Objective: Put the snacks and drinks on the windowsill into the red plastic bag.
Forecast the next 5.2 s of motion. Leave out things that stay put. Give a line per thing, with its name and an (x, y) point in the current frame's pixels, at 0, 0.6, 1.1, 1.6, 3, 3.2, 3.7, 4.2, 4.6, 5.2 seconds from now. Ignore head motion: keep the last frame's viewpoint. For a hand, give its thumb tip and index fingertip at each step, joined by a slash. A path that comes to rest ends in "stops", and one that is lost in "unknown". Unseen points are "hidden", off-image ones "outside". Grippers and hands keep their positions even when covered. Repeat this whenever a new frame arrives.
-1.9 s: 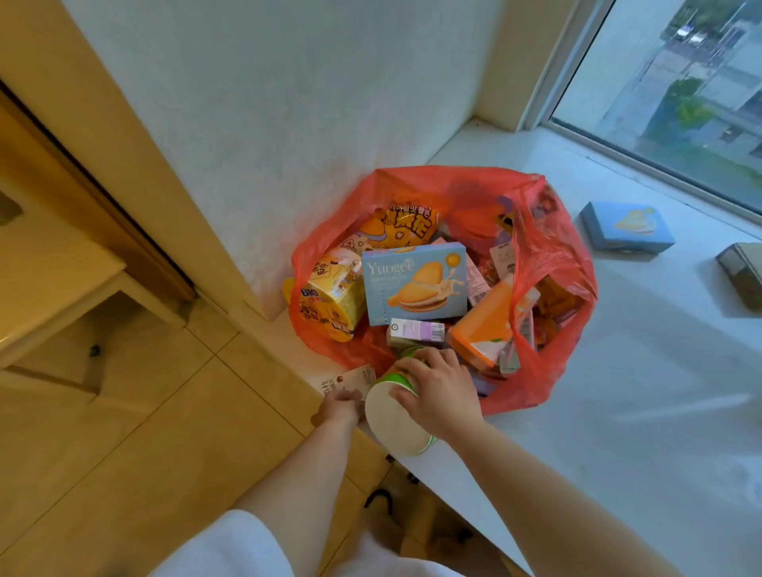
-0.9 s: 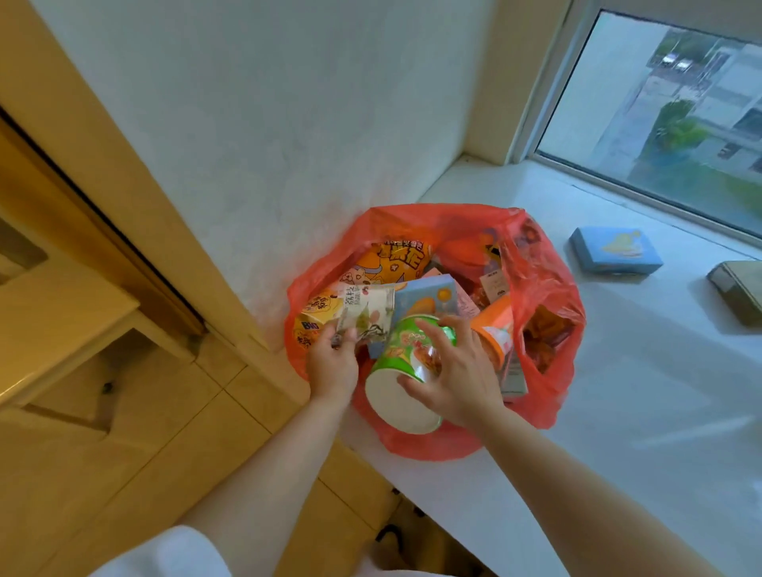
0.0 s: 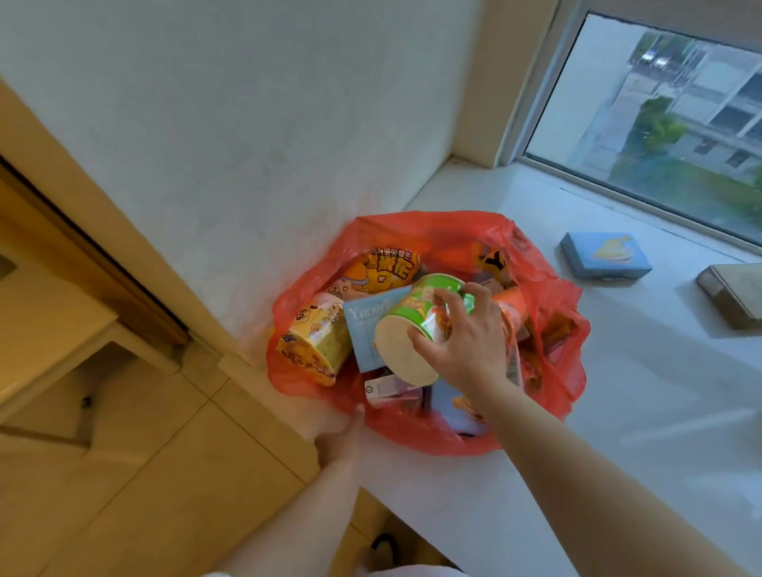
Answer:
red plastic bag: (429, 327) (429, 333) (435, 341) (437, 331) (457, 314) (462, 313) (455, 325) (432, 315) (380, 299) (380, 299)
green noodle cup: (421, 327) (427, 365) (436, 366) (459, 387) stops
left hand: (363, 401)/(344, 433) (379, 421)/(391, 433) (412, 413)/(423, 434) (395, 391)/(403, 394) (331, 155)/(346, 175) (302, 209)/(305, 215) (360, 267)/(352, 207) (510, 308)/(548, 251) (680, 429)/(725, 389) outside
right hand: (410, 328)/(436, 295) (415, 384)/(425, 336) (433, 393)/(424, 354) (424, 433)/(417, 405) (414, 377)/(403, 373) (414, 379)/(399, 374) (524, 334)/(571, 282) (636, 365)/(634, 368) outside outside

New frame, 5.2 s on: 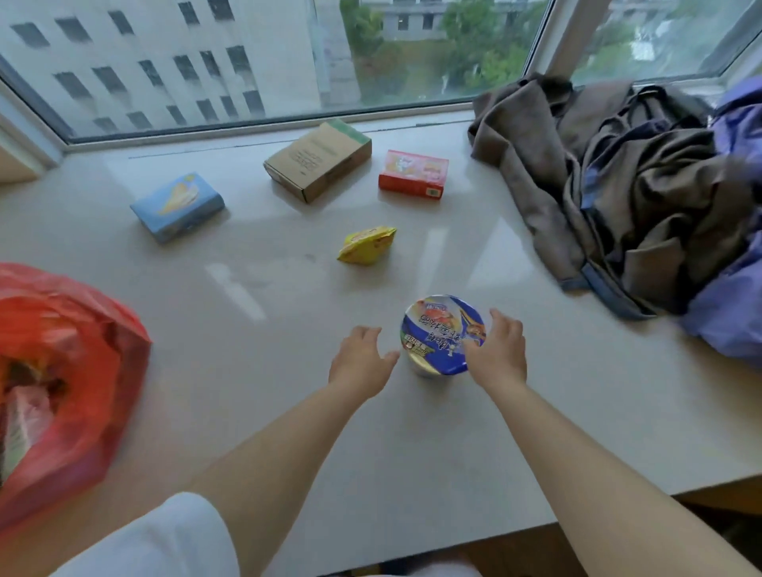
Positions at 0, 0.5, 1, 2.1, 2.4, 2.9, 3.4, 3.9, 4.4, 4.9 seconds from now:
blue noodle cup: (441, 337) (399, 337) (316, 319) (305, 341) (297, 337) (3, 366) outside outside outside outside
yellow chip bag: (367, 245) (367, 245) (367, 245) (396, 314) (377, 299) (92, 288) outside outside outside outside
left hand: (395, 346)/(377, 324) (393, 337)/(372, 329) (346, 317)/(313, 274) (344, 344)/(313, 292) (342, 334)/(296, 284) (63, 382)/outside outside outside outside (183, 287)/(162, 242)
right hand: (469, 337)/(491, 312) (429, 322)/(431, 319) (379, 282)/(372, 268) (412, 300)/(405, 301) (388, 293)/(386, 293) (95, 280)/(99, 285) outside outside outside (248, 278)/(242, 249)

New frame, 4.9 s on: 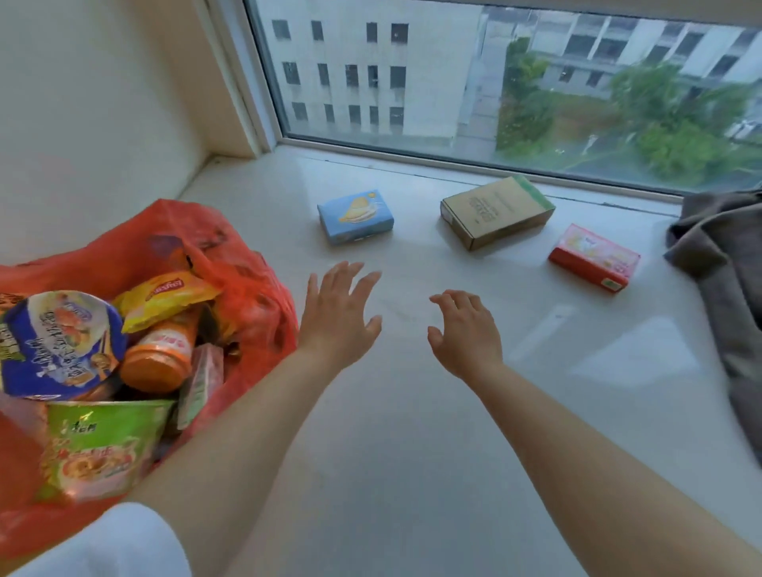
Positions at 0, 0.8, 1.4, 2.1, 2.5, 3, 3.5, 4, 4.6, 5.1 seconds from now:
light blue biscuit box: (356, 217) (357, 214) (369, 227) (374, 263) (378, 284) (449, 276) (473, 285) stops
brown cardboard box with green stripe: (497, 211) (498, 208) (496, 224) (500, 238) (490, 249) (481, 296) (471, 334) stops
pink bunny snack box: (594, 257) (594, 257) (594, 257) (594, 257) (594, 257) (594, 257) (594, 257) (596, 253) (596, 248) (578, 294)
left hand: (376, 313)/(372, 265) (376, 240)/(371, 210) (394, 247)/(387, 231) (386, 266)/(356, 241) (383, 278)/(371, 286) (445, 259)/(441, 271) (482, 258)/(470, 235) (492, 260)/(491, 239) stops
right hand: (429, 323)/(430, 291) (459, 234)/(468, 210) (475, 262)/(477, 254) (462, 254)/(496, 232) (465, 270)/(484, 251) (480, 310)/(477, 300) (507, 292)/(497, 308) (575, 251)/(594, 244) (572, 250)/(585, 237) (587, 279)/(606, 285)

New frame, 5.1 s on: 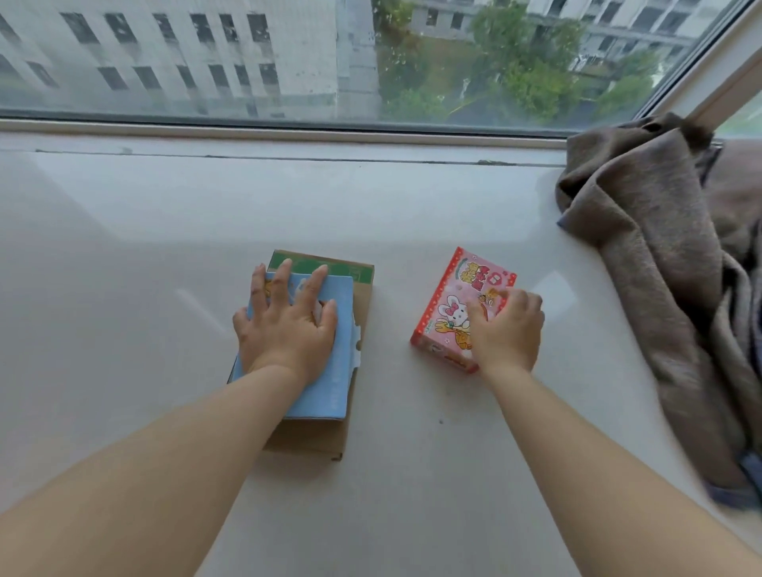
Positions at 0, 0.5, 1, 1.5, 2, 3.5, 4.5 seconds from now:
light blue biscuit box: (300, 345) (297, 345) (289, 346) (279, 352) (288, 388) hidden hidden
brown cardboard box with green stripe: (312, 431) (312, 431) (284, 428) (270, 435) (277, 483) hidden hidden
pink bunny snack box: (464, 307) (410, 329) (395, 352) (392, 364) (399, 387) hidden hidden
left hand: (326, 297)/(319, 262) (328, 295)/(312, 253) (302, 335)/(291, 344) (282, 335)/(285, 341) (286, 361)/(291, 371) unknown
right hand: (470, 293)/(496, 292) (389, 324)/(448, 323) (371, 341)/(425, 358) (378, 347)/(415, 362) (382, 369)/(422, 378) unknown

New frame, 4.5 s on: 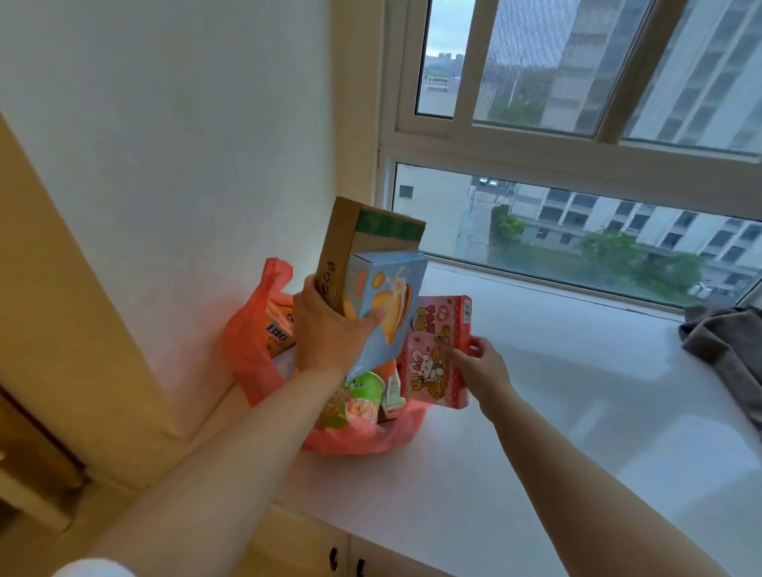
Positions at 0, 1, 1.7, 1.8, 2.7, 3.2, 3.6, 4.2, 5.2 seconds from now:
red plastic bag: (316, 375) (316, 375) (316, 375) (316, 375) (335, 378) (340, 377) (344, 377) (343, 367) (337, 356)
green noodle cup: (355, 402) (355, 402) (355, 402) (355, 402) (355, 402) (355, 402) (355, 402) (355, 402) (355, 446)
light blue biscuit box: (383, 307) (334, 347) (362, 338) (365, 337) (352, 319) (352, 319) (369, 305) (354, 290) (357, 298)
brown cardboard box with green stripe: (363, 244) (369, 309) (344, 363) (345, 365) (338, 292) (338, 292) (336, 320) (328, 310) (356, 329)
pink bunny snack box: (437, 351) (438, 340) (407, 329) (410, 330) (365, 306) (341, 283) (365, 272) stops
left hand: (391, 298)/(328, 279) (351, 345)/(338, 313) (380, 316)/(355, 308) (381, 317)/(355, 310) (263, 239)/(269, 248) (305, 247)/(305, 237) (300, 229)/(295, 210) (304, 244)/(304, 238) (299, 365)/(299, 362)
right hand: (439, 347)/(453, 341) (427, 319)/(445, 321) (406, 306)/(420, 306) (404, 307)/(422, 306) (362, 288)/(385, 273) (325, 294)/(326, 272) (339, 360)/(323, 309) (341, 329)/(339, 310) (388, 436)/(389, 457)

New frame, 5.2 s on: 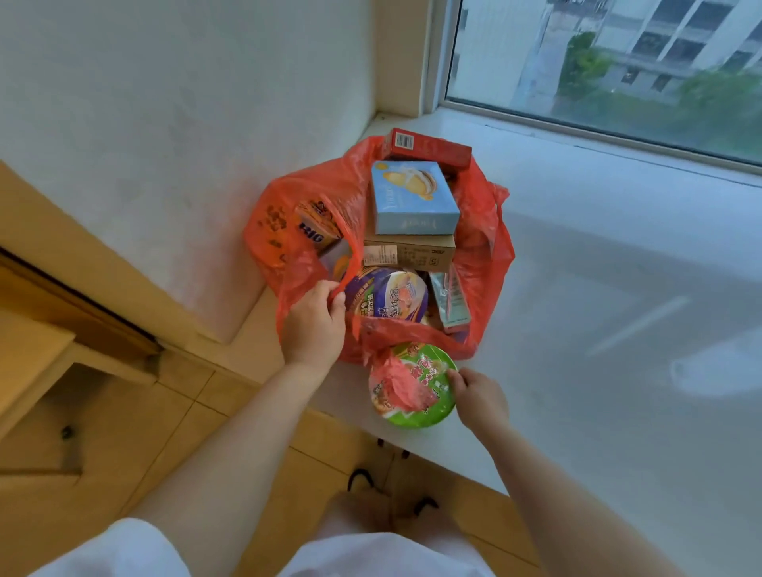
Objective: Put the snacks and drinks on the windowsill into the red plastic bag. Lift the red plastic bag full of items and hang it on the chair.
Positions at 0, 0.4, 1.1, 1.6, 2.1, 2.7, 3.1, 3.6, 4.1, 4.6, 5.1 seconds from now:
red plastic bag: (381, 250) (389, 267) (381, 248) (374, 230) (402, 239) (421, 234) (442, 277) (441, 300) (419, 262) (391, 324) outside
green noodle cup: (413, 385) (509, 320) (337, 197) (350, 186) (350, 186) hidden hidden hidden hidden hidden hidden
left hand: (338, 288)/(338, 283) (316, 233)/(335, 242) (284, 77)/(296, 72) (302, 85)/(314, 82) (303, 55)/(324, 44) outside (358, 43)/(375, 41) (368, 181)/(355, 190) outside unknown
right hand: (450, 366)/(451, 389) (550, 287)/(557, 314) (347, 164)/(351, 187) (497, 198)/(516, 198) (558, 84)/(547, 98) outside (521, 225)/(522, 256) (626, 214)/(612, 258) outside outside unknown

